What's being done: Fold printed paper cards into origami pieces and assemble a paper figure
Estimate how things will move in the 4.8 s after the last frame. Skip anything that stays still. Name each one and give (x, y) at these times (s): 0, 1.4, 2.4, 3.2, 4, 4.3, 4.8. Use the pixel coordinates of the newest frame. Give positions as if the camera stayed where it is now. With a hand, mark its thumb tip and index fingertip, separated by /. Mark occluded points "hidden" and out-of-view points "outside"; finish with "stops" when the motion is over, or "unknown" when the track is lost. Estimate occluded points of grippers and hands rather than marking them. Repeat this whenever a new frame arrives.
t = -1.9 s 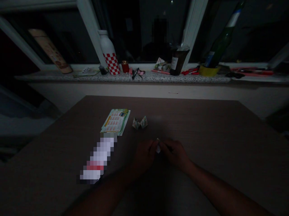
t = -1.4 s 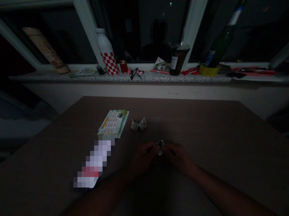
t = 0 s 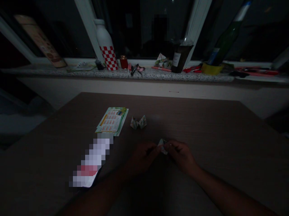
folded paper origami piece: (163, 146) (160, 158) (162, 156) (169, 154) (171, 156) (170, 157) (169, 159)
left hand: (161, 148)/(159, 156) (160, 149)/(158, 154) (157, 149)/(157, 153) (161, 157)/(160, 159) (169, 172)/(167, 168) (170, 172)/(168, 170) (168, 156)/(165, 161)
right hand: (165, 144)/(166, 155) (160, 151)/(162, 158) (163, 148)/(163, 154) (169, 141)/(168, 144) (167, 139)/(167, 144) (166, 139)/(165, 143) (164, 142)/(161, 144)

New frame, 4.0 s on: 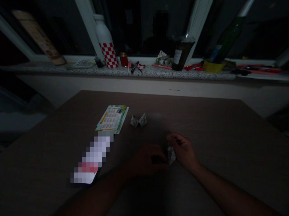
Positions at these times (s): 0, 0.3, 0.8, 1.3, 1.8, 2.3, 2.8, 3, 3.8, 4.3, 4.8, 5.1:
folded paper origami piece: (171, 154) (170, 155) (169, 157) (162, 150) (163, 152) (162, 154) (161, 156) (161, 158) (158, 145) (161, 145) (162, 147) (162, 149)
left hand: (169, 169)/(167, 166) (170, 170)/(168, 167) (168, 154)/(165, 159) (162, 146)/(161, 152) (162, 149)/(162, 155) (162, 150)/(163, 156) (161, 151)/(159, 158) (161, 153)/(158, 160) (152, 141)/(154, 139) (159, 147)/(159, 145) (159, 146)/(158, 149) (159, 149)/(160, 149)
right hand: (167, 137)/(167, 142) (166, 137)/(165, 141) (164, 140)/(161, 142) (165, 144)/(164, 153) (164, 149)/(166, 161) (163, 149)/(168, 163) (166, 146)/(169, 160) (165, 145)/(167, 159) (162, 147)/(161, 148) (163, 148)/(161, 147) (163, 149)/(161, 150) (162, 150)/(161, 150)

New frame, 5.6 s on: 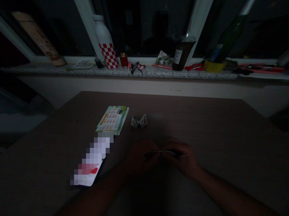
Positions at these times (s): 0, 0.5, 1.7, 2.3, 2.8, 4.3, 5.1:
folded paper origami piece: (163, 152) (163, 153) (160, 146) (159, 146) (159, 143) (166, 144) (159, 146)
left hand: (159, 154)/(159, 155) (160, 152)/(161, 157) (159, 147)/(158, 157) (157, 143)/(158, 153) (152, 139)/(156, 136) (160, 149)/(161, 146) (156, 150)/(158, 150)
right hand: (163, 153)/(162, 153) (164, 153)/(162, 155) (163, 148)/(162, 150) (164, 146)/(160, 149) (169, 142)/(162, 139) (166, 148)/(163, 137) (165, 150)/(162, 138)

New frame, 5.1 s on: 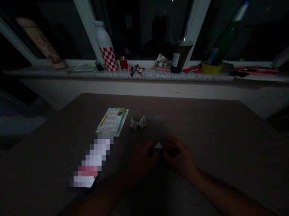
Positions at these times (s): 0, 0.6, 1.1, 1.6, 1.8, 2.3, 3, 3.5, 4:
folded paper origami piece: (158, 147) (158, 149) (158, 150) (158, 148) (158, 148) (158, 148) (157, 149) (151, 132) (142, 122)
left hand: (156, 151)/(158, 151) (155, 152)/(156, 153) (159, 149)/(159, 147) (160, 147)/(158, 147) (160, 147)/(159, 147) (159, 146)/(160, 150) (159, 147)/(158, 152) (143, 136)/(147, 144) (143, 137)/(148, 148)
right hand: (164, 151)/(161, 139) (164, 153)/(165, 147) (165, 151)/(162, 149) (162, 153)/(157, 146) (161, 153)/(157, 146) (160, 153)/(156, 147) (161, 153)/(155, 148) (153, 134)/(151, 132) (143, 123)/(143, 125)

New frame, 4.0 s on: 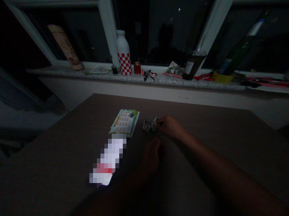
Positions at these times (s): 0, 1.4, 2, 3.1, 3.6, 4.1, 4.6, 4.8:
green printed paper card: (125, 122) (125, 122) (126, 119) (181, 140) (179, 156) stops
left hand: (159, 139)/(164, 150) (166, 141)/(166, 148) (128, 133)/(131, 128) (178, 147)/(178, 147) (173, 150)/(172, 152) stops
right hand: (157, 125)/(156, 128) (161, 134)/(162, 135) (162, 141)/(165, 144) (177, 154)/(181, 131) (181, 149)/(182, 134) (180, 149)/(180, 135) stops

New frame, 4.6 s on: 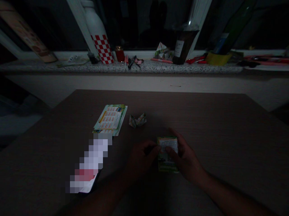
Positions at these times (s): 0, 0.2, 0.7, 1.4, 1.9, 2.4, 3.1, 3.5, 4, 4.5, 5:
green printed paper card: (168, 154) (168, 155) (168, 155) (169, 156) (165, 152) (161, 150) (157, 152) (156, 152) (157, 152) (155, 148) (164, 141)
left hand: (160, 146)/(160, 151) (160, 146)/(160, 151) (160, 147)/(159, 152) (160, 147)/(160, 152) (157, 143)/(157, 148) (153, 142)/(153, 146) (149, 144)/(147, 148) (149, 143)/(147, 147) (149, 144)/(148, 147) (149, 138)/(148, 142) (156, 151)/(160, 147)
right hand: (167, 146)/(169, 130) (167, 145)/(169, 130) (167, 146)/(168, 130) (167, 146)/(168, 130) (168, 146)/(170, 130) (168, 144)/(170, 132) (166, 150)/(163, 143) (166, 150)/(162, 143) (168, 155)/(163, 141) (164, 155)/(164, 135) (175, 138)/(171, 138)

